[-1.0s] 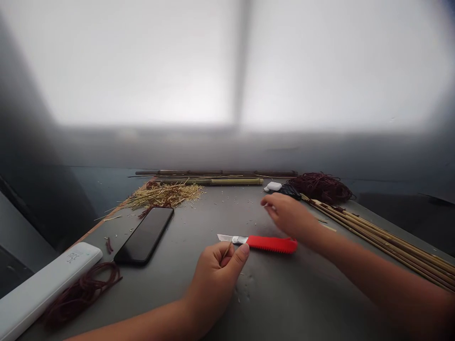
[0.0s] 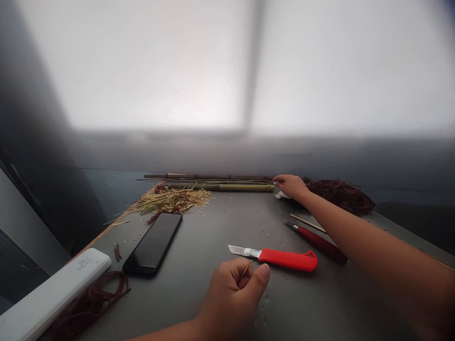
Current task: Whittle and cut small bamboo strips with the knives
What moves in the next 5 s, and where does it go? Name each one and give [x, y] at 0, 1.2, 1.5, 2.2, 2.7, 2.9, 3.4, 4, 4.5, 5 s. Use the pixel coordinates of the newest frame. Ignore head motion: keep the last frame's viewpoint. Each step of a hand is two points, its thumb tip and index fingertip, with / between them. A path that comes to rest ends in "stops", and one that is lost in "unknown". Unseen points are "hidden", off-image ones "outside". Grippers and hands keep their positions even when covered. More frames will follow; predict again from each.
bright red utility knife: [275, 258] [275, 258] [275, 258] [275, 258] [275, 258] [275, 258] [275, 258] [275, 258] [275, 258] [270, 235]
short thin bamboo strip: [246, 269] [246, 270] [247, 270] [247, 270] [247, 270] [247, 270] [247, 269] [247, 270] [243, 261] [246, 250]
left hand: [273, 265]/[241, 289] [274, 265]/[242, 290] [275, 264]/[241, 288] [275, 265]/[241, 289] [276, 266]/[240, 290] [276, 266]/[240, 290] [275, 264]/[240, 288] [276, 266]/[241, 289] [260, 253]/[244, 281] [255, 251]/[257, 270]

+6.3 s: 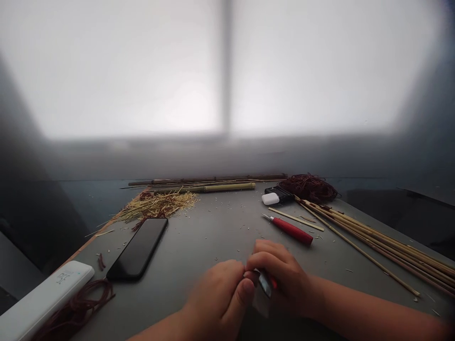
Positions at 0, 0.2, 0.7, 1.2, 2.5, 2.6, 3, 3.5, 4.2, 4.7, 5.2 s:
bright red utility knife: [269, 280] [272, 280] [266, 277] [266, 277] [263, 277] [263, 277] [263, 277] [263, 277] [263, 276] [259, 267] [250, 264]
short thin bamboo strip: [249, 271] [244, 272] [238, 269] [238, 269] [237, 270] [237, 269] [237, 269] [237, 269] [236, 269] [232, 266] [230, 267]
left hand: [255, 277]/[251, 297] [234, 259]/[227, 260] [156, 243]/[137, 238] unknown
right hand: [251, 272]/[250, 274] [257, 264]/[256, 276] [259, 262]/[251, 272] [258, 261]/[251, 271] [255, 260]/[250, 272] [255, 260]/[250, 272] [255, 260]/[251, 272] [254, 261]/[250, 272] [254, 261]/[250, 273] [253, 257]/[244, 264] [239, 258]/[236, 261]

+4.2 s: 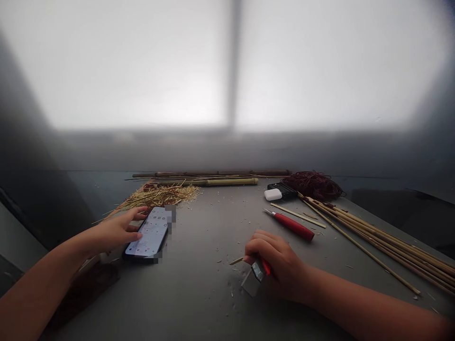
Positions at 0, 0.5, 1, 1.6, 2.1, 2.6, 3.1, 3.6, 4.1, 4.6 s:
bright red utility knife: [264, 267] [259, 256] [250, 256] [245, 241] [242, 247] [242, 253] [244, 252] [245, 251] [246, 245] [242, 257]
short thin bamboo strip: [237, 260] [232, 257] [231, 258] [230, 248] [229, 243] [232, 248] [231, 248] [229, 250] [227, 253] [234, 250]
left hand: [148, 232]/[149, 209] [183, 211]/[183, 221] [239, 260]/[239, 271] [235, 245]/[236, 267] [241, 262]/[232, 269] [250, 260]/[236, 274] [251, 256]/[234, 274] [252, 258]/[227, 272] [248, 250]/[223, 266] [248, 261]/[238, 275]
right hand: [255, 254]/[251, 264] [254, 249]/[245, 256] [240, 250]/[236, 253] [244, 247]/[238, 247] [242, 255]/[232, 249] [242, 262]/[235, 257] [239, 256]/[237, 255] [241, 253]/[240, 255] [241, 248]/[241, 248] [245, 262]/[238, 263]

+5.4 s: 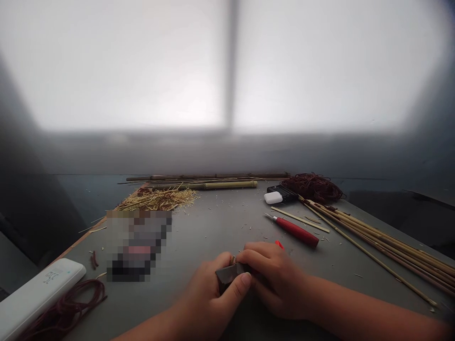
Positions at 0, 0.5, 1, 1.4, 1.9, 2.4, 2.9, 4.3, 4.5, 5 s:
bright red utility knife: [244, 267] [247, 263] [247, 257] [246, 265] [247, 259] [246, 254] [258, 279] [257, 279] [259, 278] [260, 262]
short thin bamboo strip: [234, 260] [231, 260] [230, 267] [234, 261] [231, 259] [227, 265] hidden hidden [242, 267] [239, 256]
left hand: [251, 275]/[233, 287] [256, 272]/[229, 287] [253, 263]/[226, 280] [256, 273]/[238, 287] [255, 267]/[221, 283] [252, 263]/[221, 280] [266, 323]/[245, 305] [241, 296]/[247, 282] [242, 273]/[239, 295] [247, 257]/[237, 278]
right hand: [245, 274]/[240, 276] [243, 269]/[243, 272] [240, 263]/[244, 268] [243, 271]/[239, 272] [241, 265]/[242, 267] [240, 261]/[242, 262] [249, 276]/[250, 286] [253, 274]/[247, 282] [254, 271]/[249, 279] [248, 258]/[249, 264]

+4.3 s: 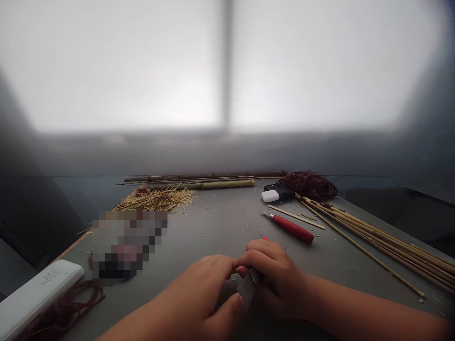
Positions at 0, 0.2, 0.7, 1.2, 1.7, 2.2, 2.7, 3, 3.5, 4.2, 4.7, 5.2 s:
bright red utility knife: [252, 276] [254, 275] [255, 259] [243, 256] [243, 263] [247, 249] [261, 261] [254, 256] [261, 240] [243, 255] [242, 262] [242, 257]
short thin bamboo strip: hidden [237, 265] [235, 254] [231, 251] [233, 258] [226, 257] [238, 257] [233, 253] [224, 250] [231, 267] [234, 257] [233, 256]
left hand: [237, 292]/[243, 278] [238, 270]/[235, 292] [242, 254]/[233, 275] [251, 266]/[235, 276] [257, 275]/[235, 285] [250, 256]/[219, 273] [236, 260]/[245, 268] [231, 256]/[243, 261] [229, 251]/[234, 255] [236, 264]/[236, 278] [247, 271]/[231, 288] [249, 266]/[229, 284]
right hand: [248, 271]/[242, 278] [250, 268]/[245, 276] [243, 256]/[244, 261] [239, 263]/[235, 260] [240, 269]/[241, 270] [238, 254]/[242, 255] [243, 255]/[247, 260] [248, 254]/[244, 258] [250, 238]/[249, 242] [237, 263]/[235, 258] [240, 266]/[241, 273] [241, 262]/[242, 268]

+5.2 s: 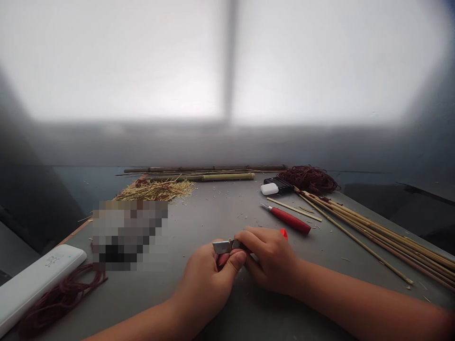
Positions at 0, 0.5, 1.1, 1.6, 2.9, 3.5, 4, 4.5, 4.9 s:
bright red utility knife: [240, 244] [240, 241] [240, 244] [240, 245] [241, 240] [239, 248] [239, 249] [238, 240] [236, 236]
short thin bamboo strip: [231, 243] [231, 238] [231, 241] [231, 239] hidden [231, 243] [232, 243] [224, 239] [222, 240]
left hand: [246, 253]/[227, 270] [245, 248]/[234, 263] [244, 251]/[236, 270] [244, 255]/[230, 269] unknown
right hand: [239, 249]/[240, 255] [237, 245]/[237, 250] [238, 250]/[241, 258] [238, 251]/[240, 258] [236, 244]/[235, 246] [237, 254]/[237, 258] [240, 260]/[239, 259] [233, 245]/[238, 252] [229, 235]/[232, 244]

